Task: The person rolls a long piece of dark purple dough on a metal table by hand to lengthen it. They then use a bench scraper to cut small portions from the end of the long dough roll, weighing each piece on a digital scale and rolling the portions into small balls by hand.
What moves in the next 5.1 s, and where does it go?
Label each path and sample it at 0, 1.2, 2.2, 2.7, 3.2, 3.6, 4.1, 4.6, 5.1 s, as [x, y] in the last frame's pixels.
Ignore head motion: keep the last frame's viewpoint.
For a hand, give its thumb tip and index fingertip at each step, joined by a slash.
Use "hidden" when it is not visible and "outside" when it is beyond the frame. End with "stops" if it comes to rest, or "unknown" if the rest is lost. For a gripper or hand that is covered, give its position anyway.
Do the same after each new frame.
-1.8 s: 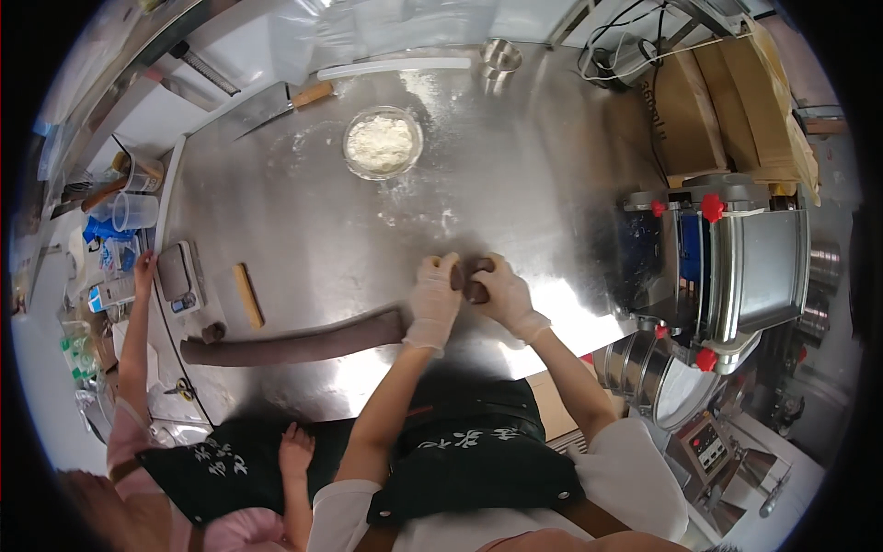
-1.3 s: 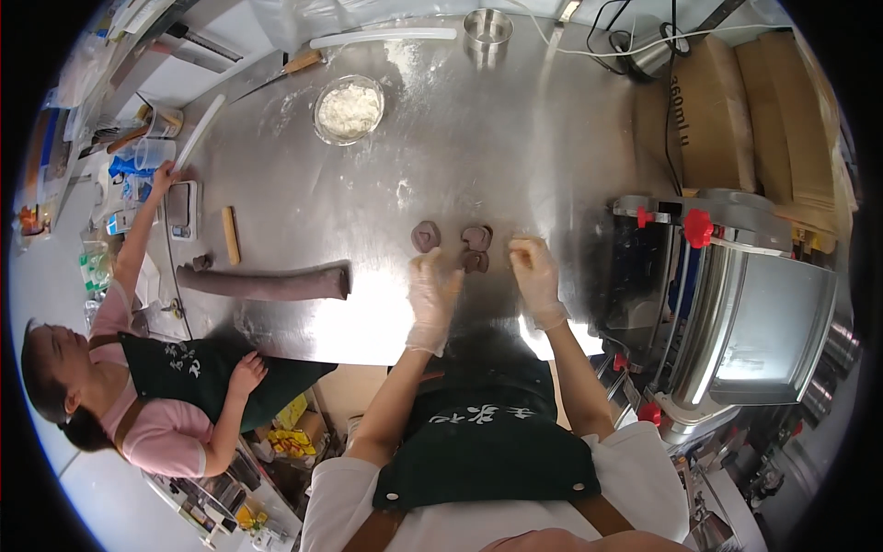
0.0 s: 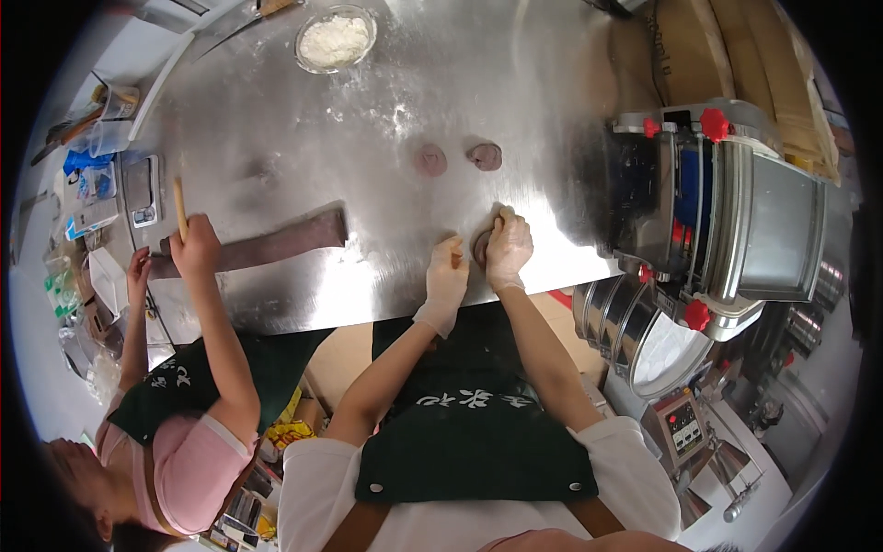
small purple dough piece: [483, 247] [498, 248] [490, 249] [487, 250] [486, 246] [489, 244] [497, 247] [498, 249] [502, 256]
left hand: [462, 260]/[459, 240] [489, 251]/[490, 231] [480, 266]/[489, 247] [495, 273]/[496, 252] [488, 262]/[489, 244] [490, 260]/[489, 250] [494, 257]/[490, 253] [495, 271]/[502, 262] [494, 273]/[502, 261]
right hand: [496, 221]/[503, 212] [510, 204]/[507, 213] [503, 231]/[511, 220] [514, 239]/[512, 237] [477, 207]/[492, 220] [493, 204]/[501, 221] [511, 217]/[513, 228] [507, 225]/[513, 229] [513, 233]/[517, 229]

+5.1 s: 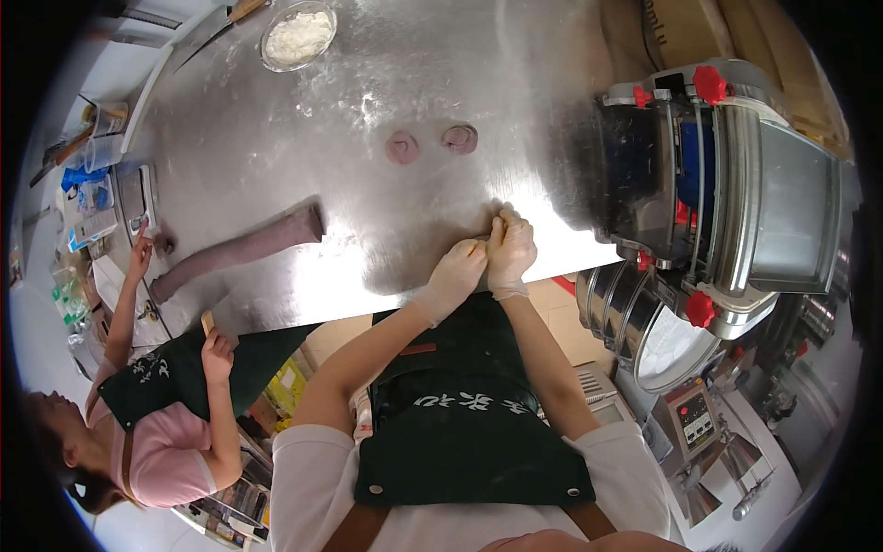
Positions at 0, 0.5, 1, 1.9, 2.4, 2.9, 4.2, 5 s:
small purple dough piece: [486, 243] [490, 249] [484, 247] [473, 243] [485, 240] [497, 237] [464, 223] [464, 237]
left hand: [480, 262]/[489, 249] [477, 253]/[488, 247] [471, 258]/[484, 229] [482, 253]/[473, 236] [485, 250]/[485, 234] [494, 252]/[495, 234] [459, 239]/[464, 205] [462, 254]/[472, 219]
right hand: [499, 219]/[502, 213] [512, 226]/[502, 226] [500, 221]/[500, 212] [451, 202]/[469, 212] [479, 201]/[486, 214] [510, 205]/[510, 216] [479, 194]/[481, 197] [487, 216]/[485, 219]

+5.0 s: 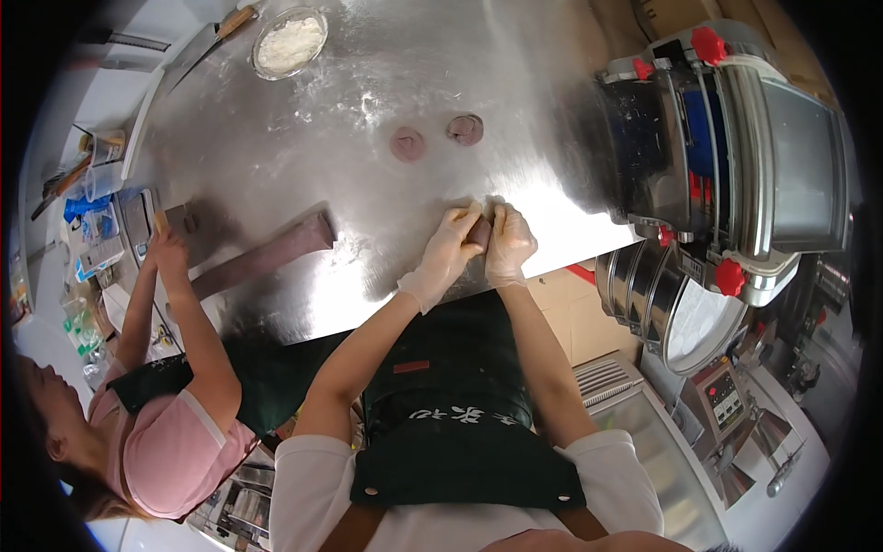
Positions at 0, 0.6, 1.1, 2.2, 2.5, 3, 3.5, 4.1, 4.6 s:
small purple dough piece: [479, 232] [479, 231] [479, 237] [493, 253] [491, 254] [502, 252] [518, 250] [551, 247] [549, 233]
left hand: [478, 250]/[485, 212] [479, 247]/[489, 214] [476, 249]/[481, 213] [517, 263]/[485, 211] [531, 265]/[501, 216] [533, 250]/[528, 216] [550, 251]/[532, 206] [556, 239]/[544, 183] [565, 233]/[549, 165]
right hand: [500, 208]/[498, 212] [499, 198]/[500, 203] [499, 203]/[502, 213] [516, 231]/[484, 217] [534, 235]/[483, 213] [542, 229]/[497, 211] [560, 226]/[520, 198] [560, 207]/[514, 202] [558, 197]/[510, 196]

